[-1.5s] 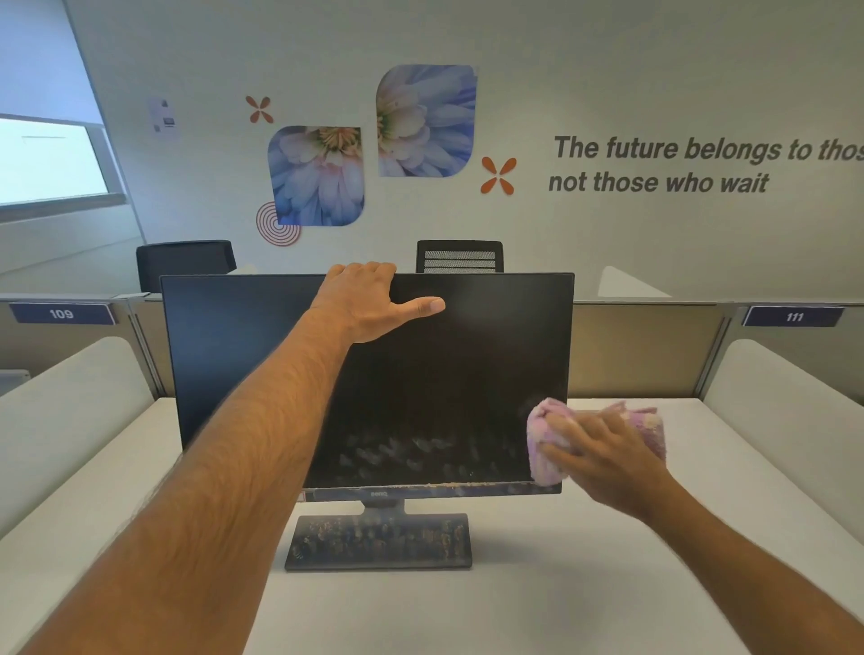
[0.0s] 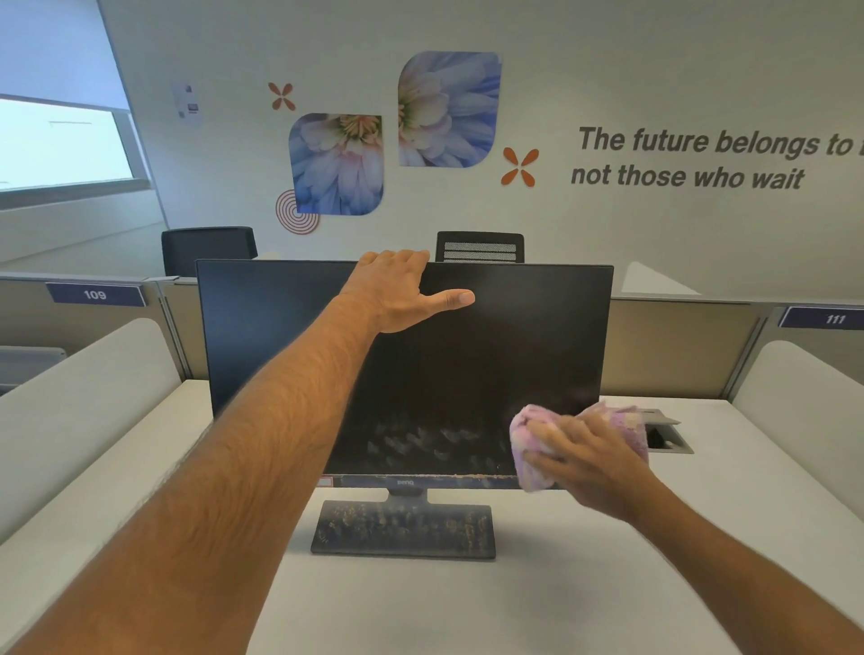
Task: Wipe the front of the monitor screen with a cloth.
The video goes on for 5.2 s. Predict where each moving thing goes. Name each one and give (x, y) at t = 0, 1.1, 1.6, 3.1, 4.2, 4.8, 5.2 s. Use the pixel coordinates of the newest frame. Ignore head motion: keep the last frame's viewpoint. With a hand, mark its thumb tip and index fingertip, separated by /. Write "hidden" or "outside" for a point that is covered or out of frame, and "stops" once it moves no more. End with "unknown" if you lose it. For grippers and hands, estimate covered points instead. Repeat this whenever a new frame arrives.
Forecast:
pink striped cloth: (570, 440) (516, 418) (493, 411) (431, 417) (372, 431) (349, 413) (327, 423)
left hand: (467, 292)/(423, 261) (408, 289)/(373, 254) (387, 290)/(356, 254) (309, 284)/(293, 254) (266, 288)/(257, 256) (254, 285)/(252, 255) (251, 289)/(246, 256)
right hand: (580, 491)/(540, 458) (514, 465)/(495, 423) (481, 460)/(465, 419) (421, 459)/(398, 422) (371, 477)/(336, 447) (338, 452)/(314, 419) (320, 462)/(292, 426)

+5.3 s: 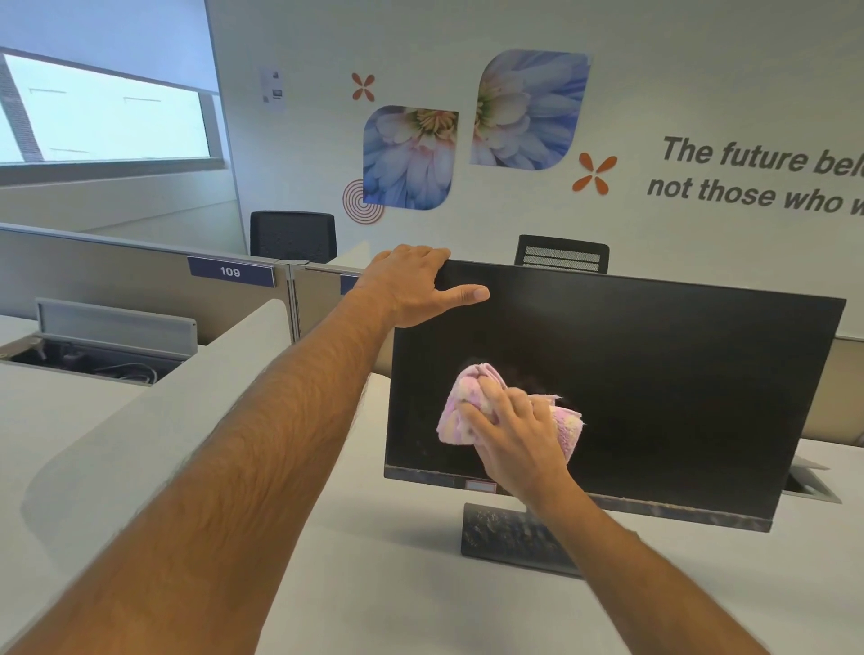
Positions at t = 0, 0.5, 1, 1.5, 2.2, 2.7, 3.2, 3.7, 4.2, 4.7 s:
pink striped cloth: (499, 409) (476, 431) (449, 442) (435, 460) (512, 492) (439, 479) (486, 491) (611, 508) (556, 498) (645, 519)
left hand: (481, 291)/(442, 255) (480, 289)/(440, 255) (477, 288)/(440, 257) (475, 288)/(440, 257) (478, 297)/(449, 259) (479, 293)/(451, 257) (476, 298)/(449, 261) (492, 302)/(451, 261) (609, 322)/(554, 272) (632, 331)/(581, 271)
right hand: (482, 453)/(470, 411) (468, 475)/(437, 443) (444, 481)/(410, 458) (420, 501)/(390, 470) (515, 555)/(475, 506) (421, 524)/(402, 498) (468, 538)/(446, 502) (618, 582)/(577, 528) (564, 567)/(527, 519) (659, 588)/(620, 534)

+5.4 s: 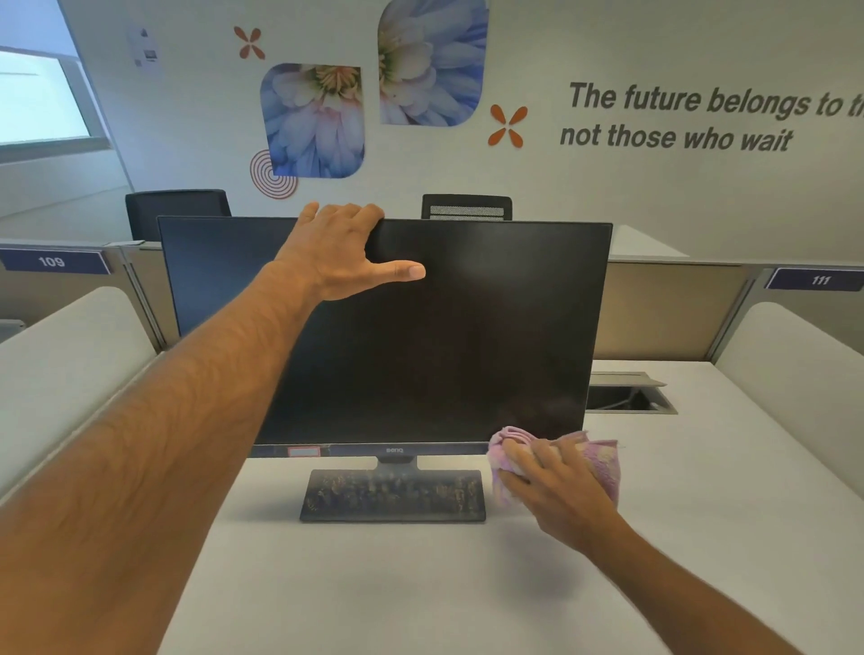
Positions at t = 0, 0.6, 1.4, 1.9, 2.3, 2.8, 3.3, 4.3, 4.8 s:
pink striped cloth: (553, 463) (629, 477) (537, 479) (627, 494) (523, 422) (453, 416) (430, 468) (556, 383) (499, 418)
left hand: (422, 266)/(378, 228) (458, 270)/(422, 217) (460, 273)/(423, 217) (457, 273)/(422, 217) (427, 255)/(399, 211) (423, 267)/(412, 225) (452, 390)/(437, 384) (388, 268)/(369, 266) (337, 229)/(340, 218)
right hand: (551, 532)/(518, 481) (618, 536)/(591, 478) (519, 532)/(499, 487) (600, 528)/(597, 480) (509, 445)/(527, 393) (489, 373)/(470, 373) (445, 394)/(430, 404) (527, 394)/(583, 361) (467, 438)/(520, 406)

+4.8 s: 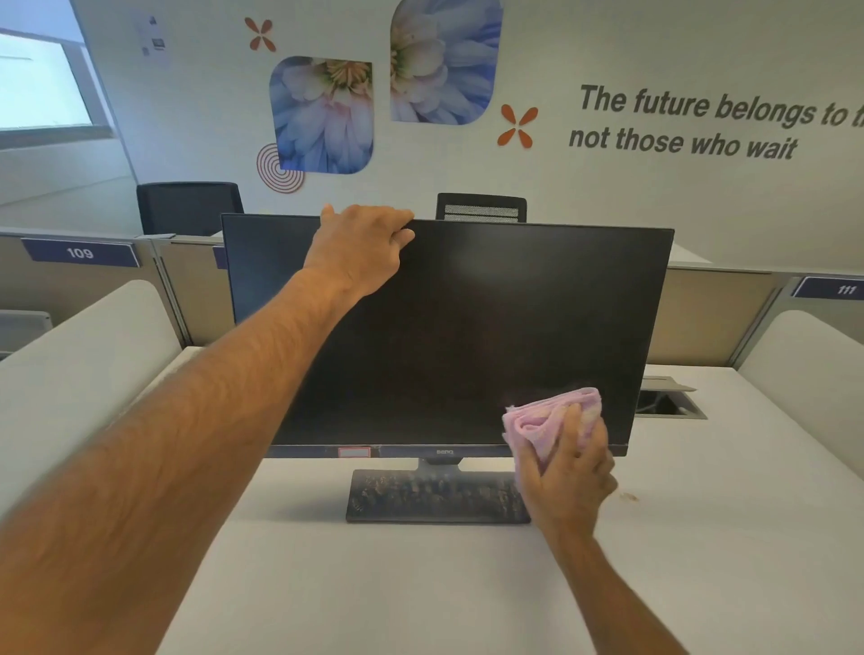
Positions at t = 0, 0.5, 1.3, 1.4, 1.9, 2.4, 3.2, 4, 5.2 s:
pink striped cloth: (551, 421) (584, 445) (605, 459) (578, 446) (418, 459) (290, 494) (541, 538) (526, 511) (436, 494)
left hand: (406, 229)/(405, 218) (404, 229)/(402, 219) (405, 232)/(402, 219) (405, 231)/(401, 218) (363, 236)/(352, 214) (355, 235)/(353, 212) (376, 241)/(361, 216) stops
right hand: (519, 441)/(572, 410) (559, 457)/(597, 431) (582, 470)/(618, 437) (555, 472)/(588, 433) (404, 518)/(397, 455) (286, 527)/(252, 483) (506, 516)/(520, 481) (502, 518)/(501, 477) (430, 507)/(421, 460)

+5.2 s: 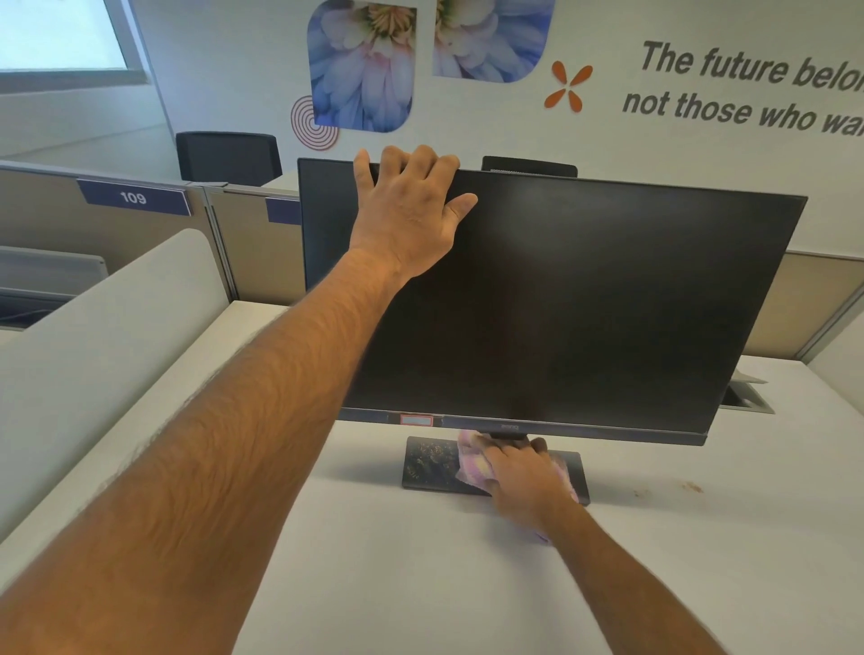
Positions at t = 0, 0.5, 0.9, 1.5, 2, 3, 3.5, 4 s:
pink striped cloth: (494, 467) (474, 485) (588, 494) (567, 490) (477, 483) (446, 461) (430, 479) (446, 509)
right hand: (489, 481)/(479, 432) (464, 519)/(444, 463) (562, 499)/(564, 452) (535, 492)/(538, 455) (466, 510)/(451, 452) (430, 482)/(424, 439) (421, 505)/(400, 461) (444, 538)/(425, 486)

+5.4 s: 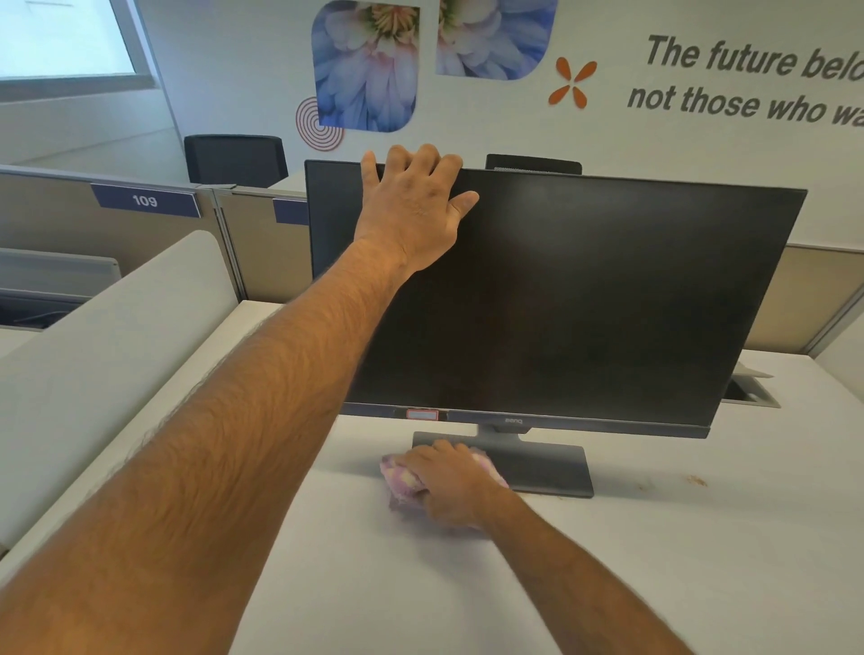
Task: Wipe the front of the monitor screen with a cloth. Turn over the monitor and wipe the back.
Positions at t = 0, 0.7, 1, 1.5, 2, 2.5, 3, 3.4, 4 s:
black computer monitor: (532, 300) (532, 300) (532, 300) (541, 310) (585, 347) (632, 409) (563, 389) (534, 371) (481, 347)
pink striped cloth: (425, 482) (852, 337) (862, 266) (801, 276) outside outside outside (787, 269) (683, 217)
left hand: (467, 194)/(448, 165) (473, 192)/(451, 170) (511, 192)/(489, 166) (530, 190)/(514, 161) (543, 176)/(519, 193) (651, 177)/(560, 213) (640, 200)/(581, 222) (609, 224)/(582, 235) (604, 214)/(583, 227)
right hand: (414, 500)/(398, 458) (858, 301)/(851, 258) outside/(857, 211) (816, 209)/(788, 228) outside/(862, 292) outside (807, 522)/(792, 451) (747, 223)/(738, 194) (657, 191)/(668, 135)

